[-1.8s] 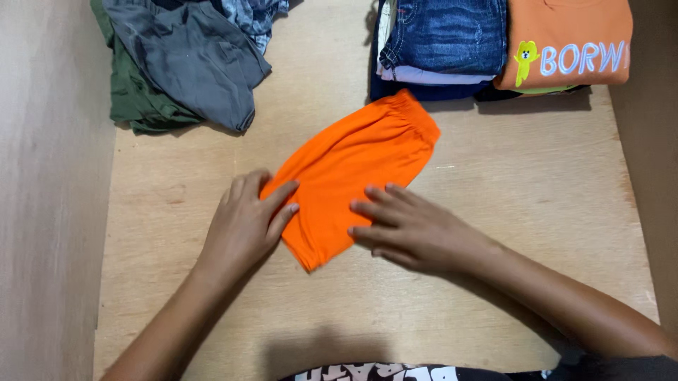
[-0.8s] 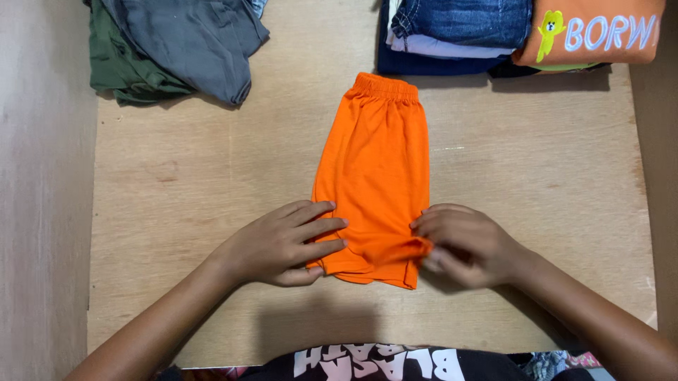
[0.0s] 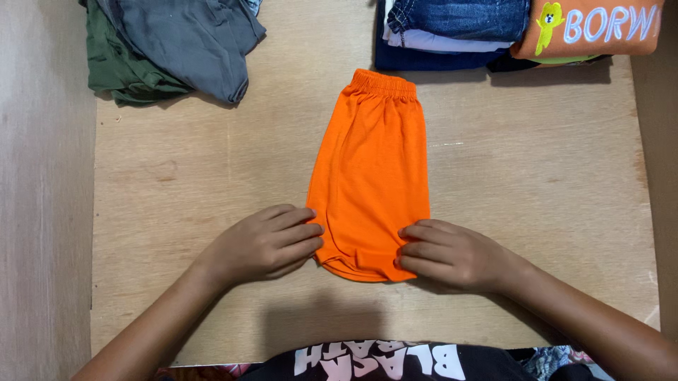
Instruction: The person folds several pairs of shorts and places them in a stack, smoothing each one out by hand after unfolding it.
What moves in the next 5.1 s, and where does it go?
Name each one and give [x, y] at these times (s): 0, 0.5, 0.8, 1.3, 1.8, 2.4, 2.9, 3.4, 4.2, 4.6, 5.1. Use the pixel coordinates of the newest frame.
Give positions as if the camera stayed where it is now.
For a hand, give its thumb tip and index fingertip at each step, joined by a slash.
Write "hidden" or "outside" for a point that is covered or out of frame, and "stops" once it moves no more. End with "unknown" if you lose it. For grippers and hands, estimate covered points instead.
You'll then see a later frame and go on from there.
orange cartoon-print shorts: [371, 178] [387, 133] [382, 129] [383, 133] [388, 137] [518, 137] [553, 125] [571, 112] [588, 118] stops
gray cargo shorts: [188, 41] [188, 41] [188, 41] [188, 41] [188, 41] [188, 41] [188, 41] [188, 41] [188, 41] [188, 41] outside
left hand: [314, 251]/[318, 240] [341, 84]/[337, 62] [356, 105]/[343, 46] [371, 143]/[378, 97] [351, 126]/[350, 78] [353, 121]/[351, 75] [357, 124]/[352, 76] [358, 126]/[352, 77] [358, 127]/[352, 78] [338, 118]/[328, 81] [193, 48]/[200, 20]
right hand: [416, 272]/[403, 259] [456, 94]/[454, 64] [428, 116]/[437, 69] [397, 157]/[390, 111] [402, 150]/[394, 106] [479, 158]/[479, 112] [567, 117]/[594, 76] [584, 105]/[621, 68] [469, 143]/[505, 91] [385, 176]/[384, 132] [387, 175]/[388, 130]

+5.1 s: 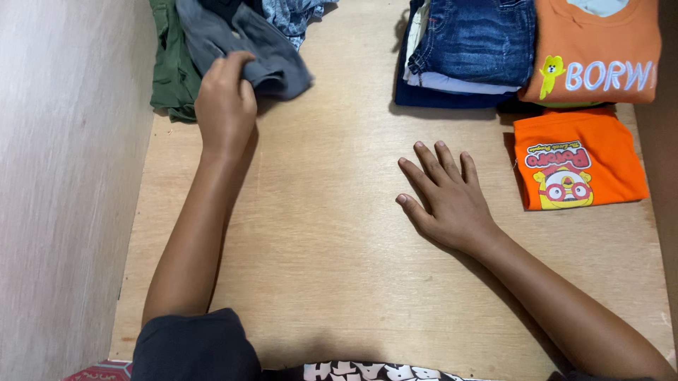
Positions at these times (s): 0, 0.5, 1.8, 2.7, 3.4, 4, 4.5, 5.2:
gray cargo shorts: [249, 51] [391, 148] [390, 177] [375, 179] [388, 182] [382, 175] [387, 184] [393, 191]
left hand: [241, 82]/[250, 60] [335, 128]/[344, 108] [327, 151]/[337, 150] [315, 138]/[314, 99] [311, 157]/[311, 139] [311, 94]/[310, 90] [323, 121]/[298, 64] [334, 154]/[307, 77]
right hand: [401, 200]/[403, 159] [416, 196]/[418, 162] [487, 145]/[476, 139] [434, 234]/[421, 208] [464, 170]/[449, 148] [433, 180]/[428, 158] [458, 155]/[468, 116] [459, 137]/[468, 120]

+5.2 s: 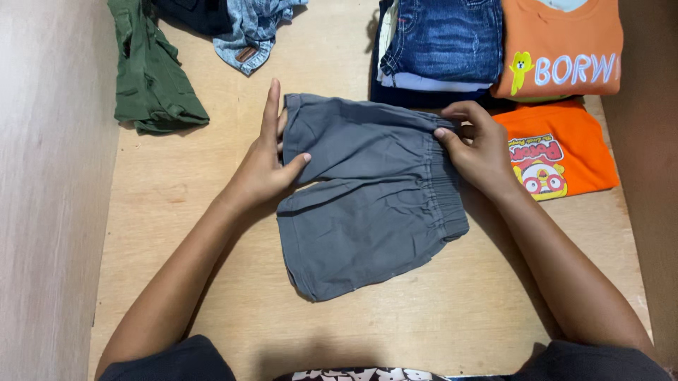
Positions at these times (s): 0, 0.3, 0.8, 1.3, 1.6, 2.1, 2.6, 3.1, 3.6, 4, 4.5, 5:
gray cargo shorts: [371, 188] [369, 185] [366, 189] [371, 190] [371, 189] [380, 155] [381, 158] [383, 159] [375, 159] [378, 207] [380, 206] [394, 170]
left hand: [309, 154]/[276, 76] [290, 133]/[252, 73] [315, 271]/[300, 269] [304, 308]/[307, 274] [283, 250]/[294, 251] [301, 112]/[302, 103] [379, 175]/[394, 144] [367, 175]/[374, 152] [327, 131]/[330, 121] [321, 255]/[324, 256] [322, 246]/[342, 229] [347, 190]/[348, 189]
right hand: [433, 131]/[442, 114] [432, 130]/[444, 112] [442, 228]/[439, 204] [448, 260]/[442, 232] [469, 239]/[457, 223] [475, 134]/[468, 123] [409, 184]/[403, 149] [412, 185]/[404, 154] [420, 172]/[404, 152] [425, 195]/[405, 174] [425, 266]/[404, 251] [446, 187]/[437, 195]

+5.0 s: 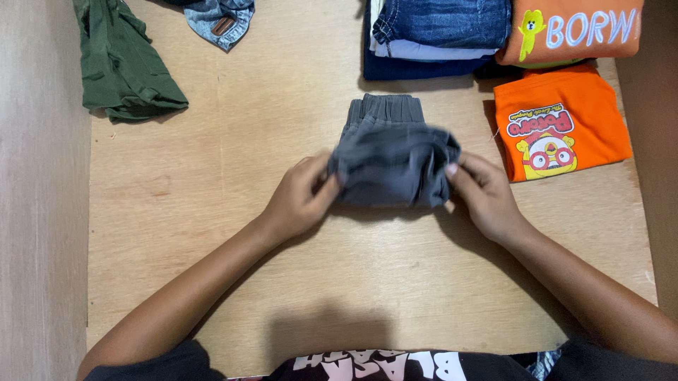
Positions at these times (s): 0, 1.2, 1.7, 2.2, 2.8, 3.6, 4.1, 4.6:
gray cargo shorts: [390, 157] [377, 145] [378, 140] [375, 137] [362, 135] [362, 129] [370, 151] [547, 141]
left hand: [340, 182]/[342, 180] [341, 122]/[319, 75] [336, 119]/[316, 76] [377, 157]/[364, 93] [358, 139]/[350, 88] [361, 143]/[351, 91] [366, 147]/[366, 112] [367, 151]/[369, 109]
right hand: [446, 173]/[437, 181] [460, 125]/[467, 94] [416, 159]/[408, 119] [401, 160]/[398, 113] [370, 132]/[371, 84] [374, 129]/[375, 83] [374, 124]/[388, 81] [538, 133]/[527, 83]

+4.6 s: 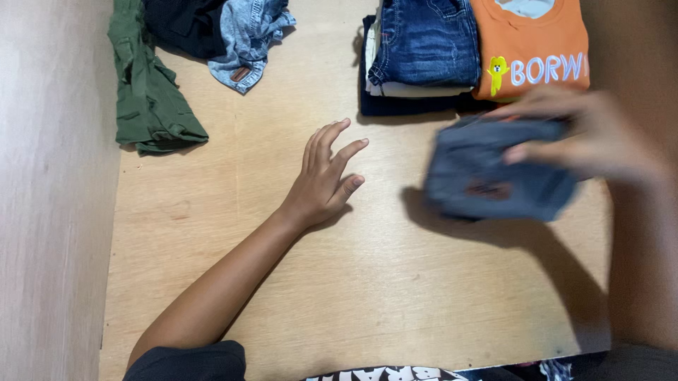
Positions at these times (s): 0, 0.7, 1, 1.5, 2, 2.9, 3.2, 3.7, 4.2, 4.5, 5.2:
gray cargo shorts: [503, 169] [543, 144] [549, 150] stops
light blue acid-wash denim shorts: [250, 41] [250, 41] [250, 41] [250, 41] [257, 23] [326, 124] [368, 168] [324, 192] [302, 200] [360, 196] [362, 200]
left hand: [364, 179]/[366, 143] [367, 180]/[363, 148] [368, 183]/[363, 163] [366, 177]/[363, 150] [276, 53]/[258, 25] [286, 108]/[290, 101] [332, 155]/[319, 130] [276, 157]/[281, 138] [255, 183]/[249, 168] [274, 195]/[271, 219] [290, 190]/[283, 155]
right hand: [513, 162]/[501, 120] [547, 121]/[546, 98] [542, 120]/[550, 100] [468, 158]/[474, 113] [368, 210]/[354, 182] [377, 210]/[371, 162] [400, 208]/[404, 147] [396, 248]/[400, 245] [378, 220]/[372, 205] [434, 163]/[422, 155] [433, 179]/[428, 160]

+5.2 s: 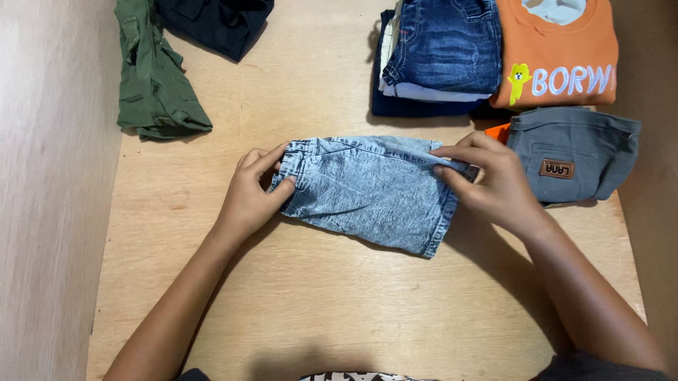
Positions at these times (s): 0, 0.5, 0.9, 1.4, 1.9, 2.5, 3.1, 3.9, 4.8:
light blue acid-wash denim shorts: [366, 193] [352, 226] [351, 233] [328, 242] [333, 236] [358, 215] [360, 214] [369, 180] [370, 158]
left hand: [294, 180]/[289, 144] [253, 261]/[284, 209] [282, 261]/[286, 229] [283, 181]/[299, 165] [372, 233]/[376, 194] [342, 261]/[362, 221] [297, 306]/[308, 261] [304, 215]/[300, 206] [298, 155]/[280, 117]
right hand: [439, 176]/[435, 157] [452, 331]/[415, 317] [406, 223]/[396, 209] [387, 293]/[386, 280] [400, 211]/[386, 201] [425, 238]/[427, 212] [443, 258]/[437, 244] [463, 178]/[446, 167] [436, 143]/[448, 106]

